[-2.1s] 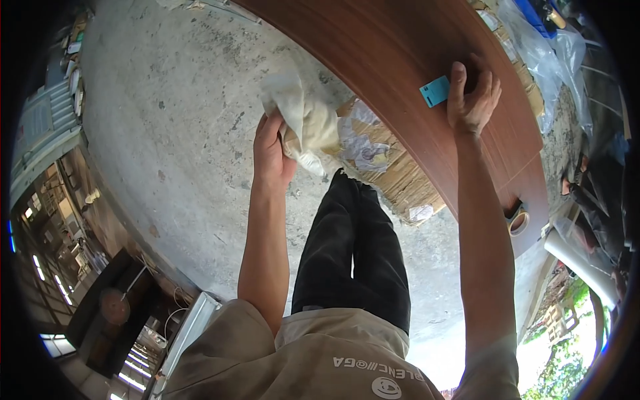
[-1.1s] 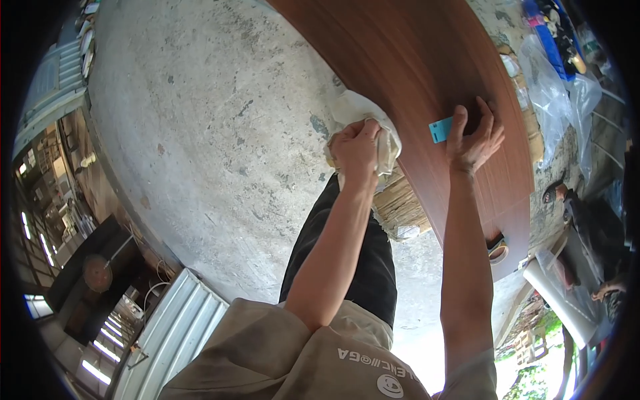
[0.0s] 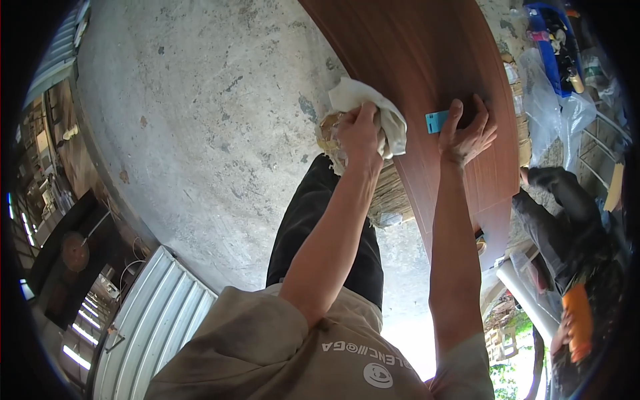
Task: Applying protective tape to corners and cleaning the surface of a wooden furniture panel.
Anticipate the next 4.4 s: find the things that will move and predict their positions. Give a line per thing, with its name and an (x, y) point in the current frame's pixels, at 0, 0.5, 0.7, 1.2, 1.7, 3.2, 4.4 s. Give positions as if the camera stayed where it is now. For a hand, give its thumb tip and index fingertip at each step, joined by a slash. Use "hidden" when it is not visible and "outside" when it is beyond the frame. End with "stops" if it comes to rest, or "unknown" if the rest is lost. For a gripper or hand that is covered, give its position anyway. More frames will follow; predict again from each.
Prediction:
white cleaning cloth: (372, 115) (313, 91) (352, 131) (395, 244) (363, 206) (344, 68) (352, 91)
left hand: (371, 99)/(369, 102) (324, 77)/(328, 73) (340, 100)/(356, 104) (381, 212)/(376, 218) (337, 217)/(344, 202) (407, 60)/(438, 70) (403, 56)/(436, 67)
right hand: (455, 101)/(479, 97) (444, 101)/(477, 99) (469, 131)/(499, 128) (379, 281)/(381, 259) (370, 241)/(372, 218) (351, 74)/(351, 76) (361, 83)/(357, 78)

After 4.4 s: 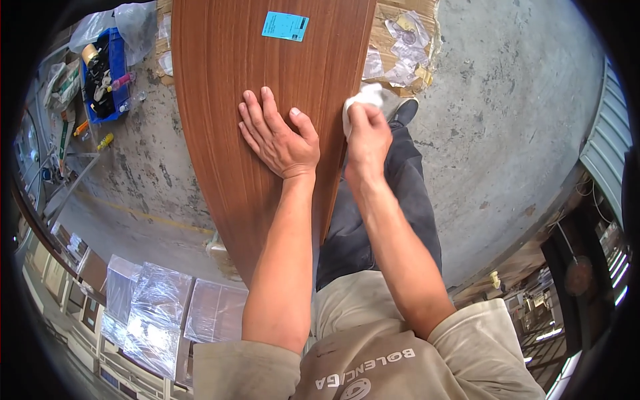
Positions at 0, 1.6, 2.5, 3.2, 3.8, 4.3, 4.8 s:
white cleaning cloth: (364, 102) (358, 116) (355, 135) (361, 112) (357, 116) (354, 161) (351, 149)
right hand: (351, 104)/(350, 108) (352, 121)/(347, 123) (344, 143)/(344, 145) (349, 128)/(345, 129) (347, 133)/(344, 136) (337, 175)/(337, 176) (341, 169)/(340, 171)

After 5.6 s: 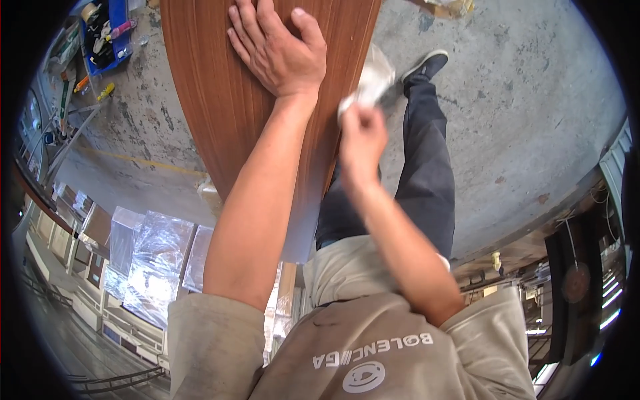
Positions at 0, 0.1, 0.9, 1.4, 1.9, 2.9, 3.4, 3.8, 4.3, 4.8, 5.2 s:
white cleaning cloth: (370, 85) (365, 107) (369, 63) (392, 145) (450, 130) (405, 137) (341, 159) (341, 145) (348, 105) (342, 119) (340, 112)
left hand: (308, 10)/outside (303, 8)/outside (299, 10)/outside (386, 88)/(366, 42) (383, 186)/(375, 175) (253, 185)/(243, 185) (254, 178)/(243, 179) (254, 177)/(241, 178) (250, 178)/(238, 179) stops
right hand: (349, 99)/(349, 104) (344, 115)/(342, 120) (351, 83)/(352, 85) (426, 156)/(419, 155) (488, 106)/(479, 94) (419, 143)/(418, 121) (353, 158)/(344, 149) (340, 145)/(343, 140) (344, 110)/(344, 105) (337, 118)/(337, 118) (337, 107)/(336, 107)

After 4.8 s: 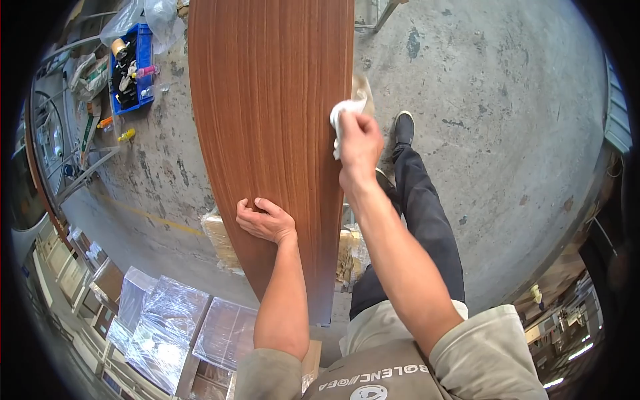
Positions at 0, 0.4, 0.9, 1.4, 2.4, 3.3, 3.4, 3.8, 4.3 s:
white cleaning cloth: (351, 108) (348, 99) (346, 100) (350, 50) (355, 94) (348, 130) (346, 148) (345, 153) (341, 150)
right hand: (346, 103)/(346, 109) (344, 92)/(343, 97) (345, 88)/(345, 94) (351, 50)/(349, 57) (354, 91)/(351, 96) (348, 119)/(346, 122) (344, 135)/(342, 138) (343, 143)/(342, 144) (343, 145)/(343, 146)

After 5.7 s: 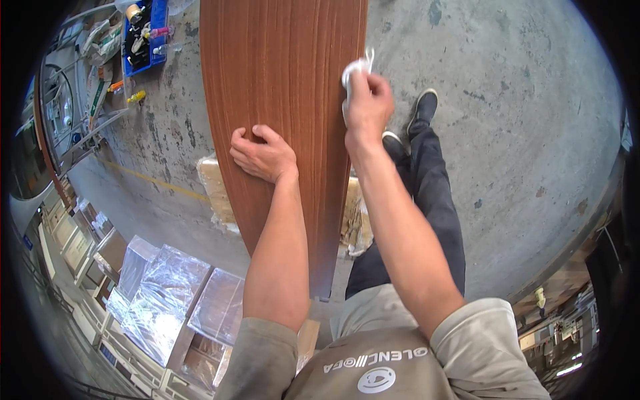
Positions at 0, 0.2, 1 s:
white cleaning cloth: (357, 74) (353, 123) (352, 156)
right hand: (354, 73)/(353, 77) (345, 118)/(345, 122) (342, 152)/(342, 155)

